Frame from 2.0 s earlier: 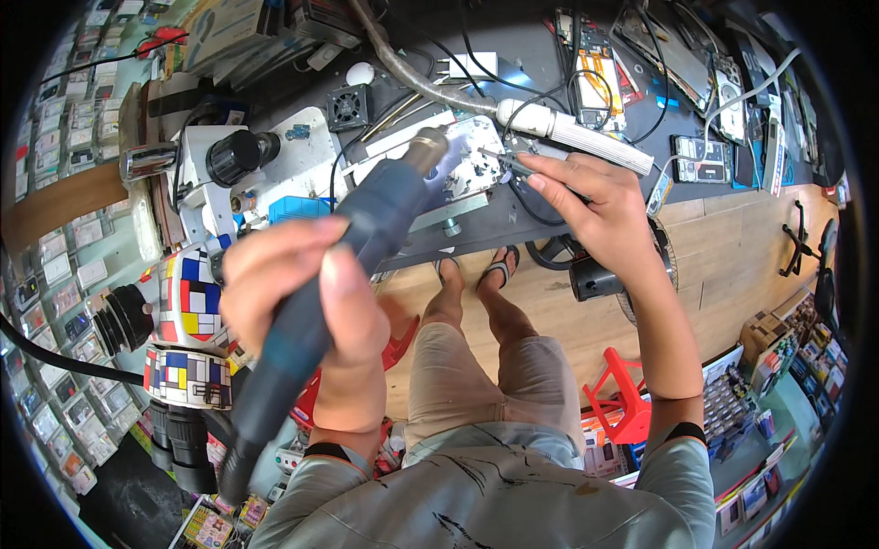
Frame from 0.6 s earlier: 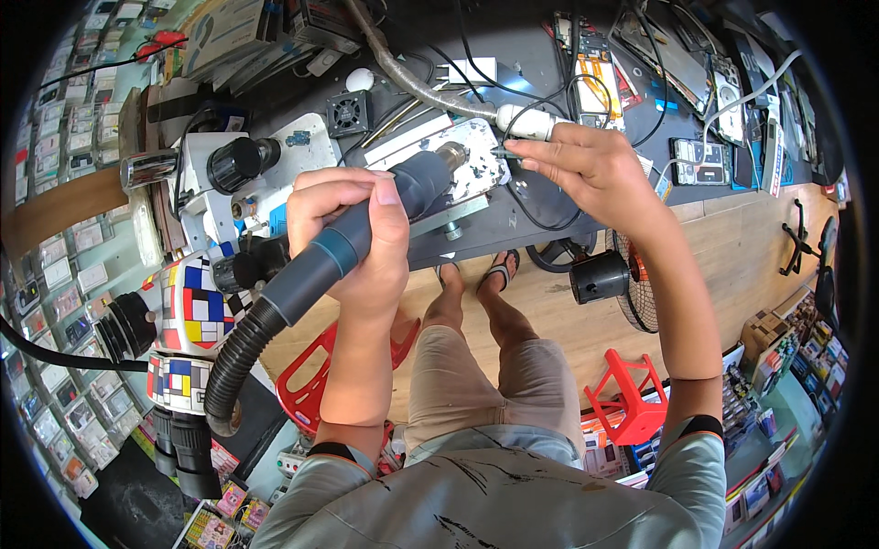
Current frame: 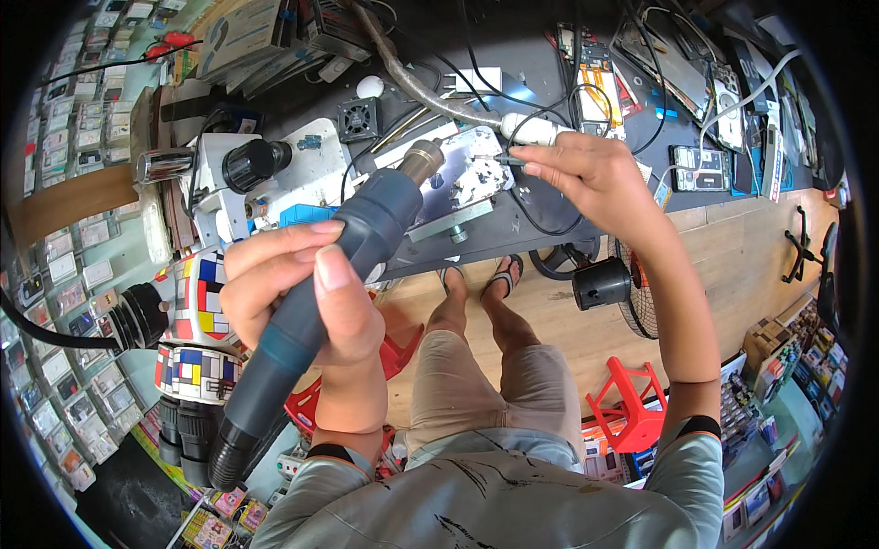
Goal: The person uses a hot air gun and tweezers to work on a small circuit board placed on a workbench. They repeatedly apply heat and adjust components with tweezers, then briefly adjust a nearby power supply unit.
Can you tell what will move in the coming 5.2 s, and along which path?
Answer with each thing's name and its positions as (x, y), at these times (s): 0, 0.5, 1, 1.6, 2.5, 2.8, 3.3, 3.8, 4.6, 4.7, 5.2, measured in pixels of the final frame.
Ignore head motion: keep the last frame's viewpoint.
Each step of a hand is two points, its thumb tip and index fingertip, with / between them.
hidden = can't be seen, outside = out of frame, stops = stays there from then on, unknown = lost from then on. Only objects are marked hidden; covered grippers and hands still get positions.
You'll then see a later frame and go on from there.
dark blue hot air gun: (343, 261) (374, 226) (368, 225) (325, 286) (369, 216) (371, 216) (371, 218) (332, 249) (362, 366) (354, 376) (341, 407)
slim metal tweezers: (526, 163) (527, 164) (526, 164) (531, 143) (524, 159) (523, 159) (520, 158) (527, 136) (495, 104) (503, 115) (545, 190)
left hand: (334, 249)/(292, 256) (405, 186)/(375, 191) (395, 182)/(369, 192) (288, 307)/(267, 305) (396, 170)/(372, 182) (398, 173)/(372, 183) (400, 174)/(373, 181) (340, 208)/(305, 219) (374, 364)/(341, 361) (368, 377)/(335, 373) (335, 422)/(310, 407)
right hand: (534, 170)/(521, 146) (535, 174)/(519, 150) (532, 173)/(518, 149) (537, 162)/(530, 142) (529, 175)/(512, 150) (527, 174)/(511, 148) (522, 173)/(510, 149) (531, 148)/(525, 133) (493, 115)/(501, 103) (502, 126)/(511, 113) (552, 203)/(551, 182)

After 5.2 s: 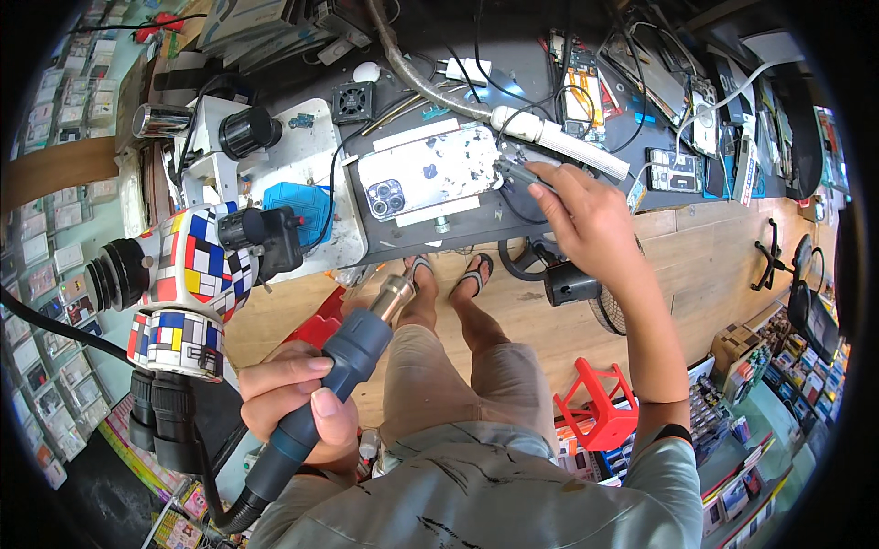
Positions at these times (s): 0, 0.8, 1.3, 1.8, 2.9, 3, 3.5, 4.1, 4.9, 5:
dark blue hot air gun: (330, 382) (396, 409) (378, 330) (372, 229) (376, 207) stops
slim metal tweezers: (530, 178) (549, 163) (521, 176) (545, 177) (529, 147) (529, 147) (528, 138) (515, 154) (523, 152) (522, 149)
left hand: (326, 396)/(295, 383) (417, 401)/(397, 398) (389, 358)/(346, 344) (386, 217)/(342, 216) (409, 171)/(378, 170) (410, 170)/(377, 170) (410, 165)/(378, 164) (410, 165)/(379, 167) (396, 162)/(371, 169) (397, 162)/(372, 168)
right hand: (537, 190)/(536, 172) (542, 187)/(551, 161) (530, 193)/(531, 164) (538, 193)/(544, 162) (537, 153)/(532, 140) (537, 152)/(532, 138) (532, 143)/(526, 132) (521, 155)/(518, 147) (531, 156)/(532, 145) (529, 153)/(528, 142)

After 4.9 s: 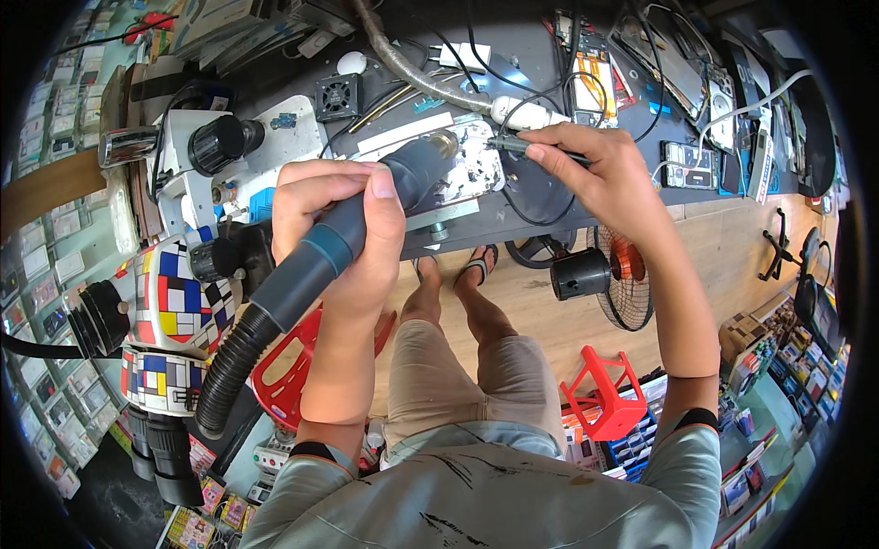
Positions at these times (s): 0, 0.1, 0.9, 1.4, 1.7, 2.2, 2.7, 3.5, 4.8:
dark blue hot air gun: (353, 222) (353, 223) (354, 221) (353, 219) (346, 226) (354, 228) (354, 221) (334, 243) (347, 227)
slim metal tweezers: (527, 148) (527, 145) (519, 152) (513, 157) (522, 154) (522, 145) (520, 137) (533, 124) (517, 138)
left hand: (379, 173)/(350, 182) (381, 172)/(352, 181) (385, 173)/(352, 180) (382, 172)/(356, 184) (375, 175)/(348, 187) (384, 176)/(351, 184) (383, 174)/(351, 183) (355, 204)/(315, 212) (378, 181)/(344, 186)
right hand: (537, 153)/(538, 139) (535, 150)/(534, 136) (524, 160)/(522, 143) (513, 164)/(519, 150) (525, 157)/(526, 155) (527, 151)/(533, 140) (523, 142)/(524, 129) (537, 127)/(541, 124) (522, 143)/(530, 134)

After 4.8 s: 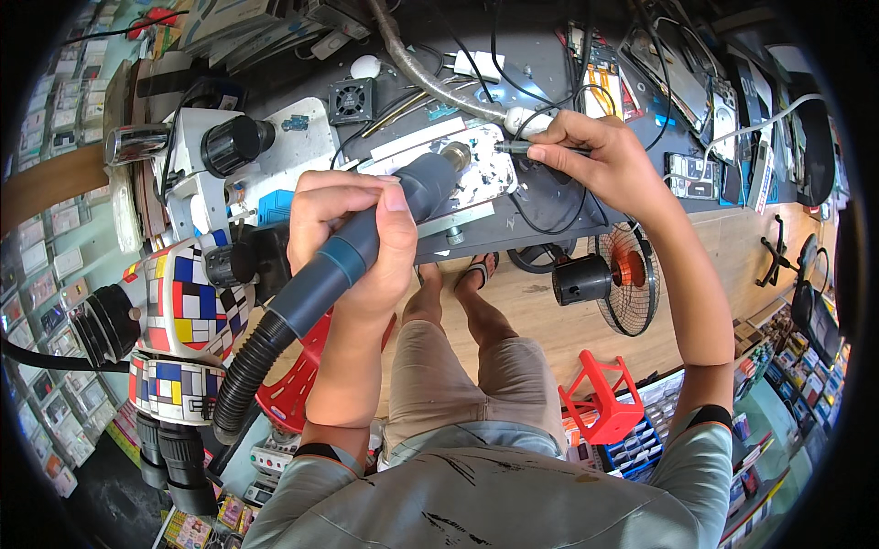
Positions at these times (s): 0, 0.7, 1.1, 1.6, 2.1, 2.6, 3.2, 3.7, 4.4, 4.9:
dark blue hot air gun: (367, 235) (364, 254) (367, 250) (366, 238) (368, 235) (371, 238) (360, 245) (366, 236) stops
slim metal tweezers: (530, 148) (531, 146) (536, 166) (531, 154) (531, 146) (531, 151) (536, 161) (532, 159) stops
left hand: (398, 189)/(365, 193) (388, 215)/(354, 219) (389, 204)/(355, 211) (397, 189)/(365, 197) (398, 191)/(365, 195) (399, 191)/(368, 197) (393, 196)/(362, 203) (402, 188)/(370, 198) stops
right hand: (535, 154)/(542, 145) (538, 144)/(545, 160) (540, 177)/(551, 165) (538, 162)/(545, 152) (534, 154)/(540, 143) (537, 157)/(542, 147) (545, 169)/(552, 156) (539, 171)/(548, 157) (532, 167)/(537, 156) (531, 160)/(541, 158)

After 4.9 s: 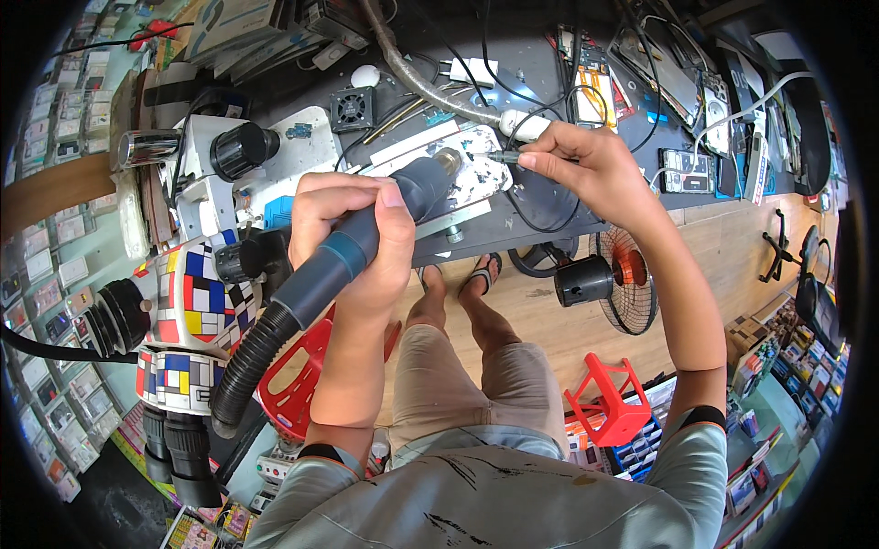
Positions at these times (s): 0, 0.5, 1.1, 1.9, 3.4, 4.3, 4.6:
slim metal tweezers: (522, 158) (520, 154) (517, 153) (513, 145) (509, 144) (500, 148) (510, 150)
right hand: (526, 160)/(535, 158) (525, 160)/(532, 152) (522, 155)/(539, 154) (516, 152)/(522, 138) (512, 148)/(516, 135) (503, 150)/(519, 142) (507, 153)/(515, 144)

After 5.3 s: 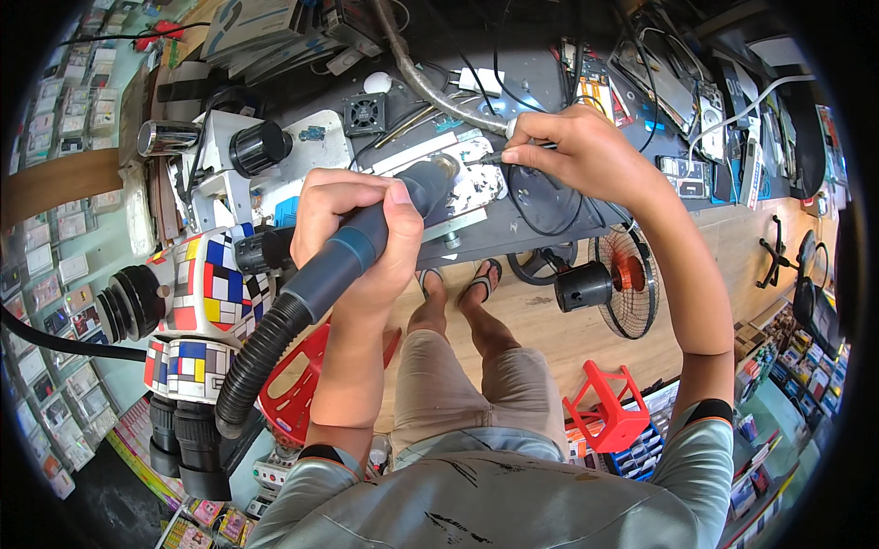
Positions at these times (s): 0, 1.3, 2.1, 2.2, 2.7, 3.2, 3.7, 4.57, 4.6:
dark blue hot air gun: (372, 226) (373, 221) (360, 296) (357, 313) (374, 409) (346, 415) (331, 430) (339, 270) (336, 265)
slim metal tweezers: (510, 155) (508, 157) (495, 139) (489, 138) (522, 174) (528, 156) (536, 163) (533, 154) (531, 156)
left hand: (402, 186)/(375, 197) (400, 176)/(376, 188) (386, 250)/(350, 259) (382, 285)/(343, 293) (391, 409)/(366, 407) (358, 410)/(343, 401) (340, 419)/(330, 414) (355, 284)/(313, 258) (351, 273)/(310, 248)
right hand: (510, 159)/(523, 152) (507, 162)/(513, 152) (497, 146)/(511, 141) (488, 139)/(503, 130) (528, 183)/(524, 164) (535, 173)/(530, 153) (545, 177)/(540, 156) (537, 185)/(527, 156) (538, 183)/(527, 153)

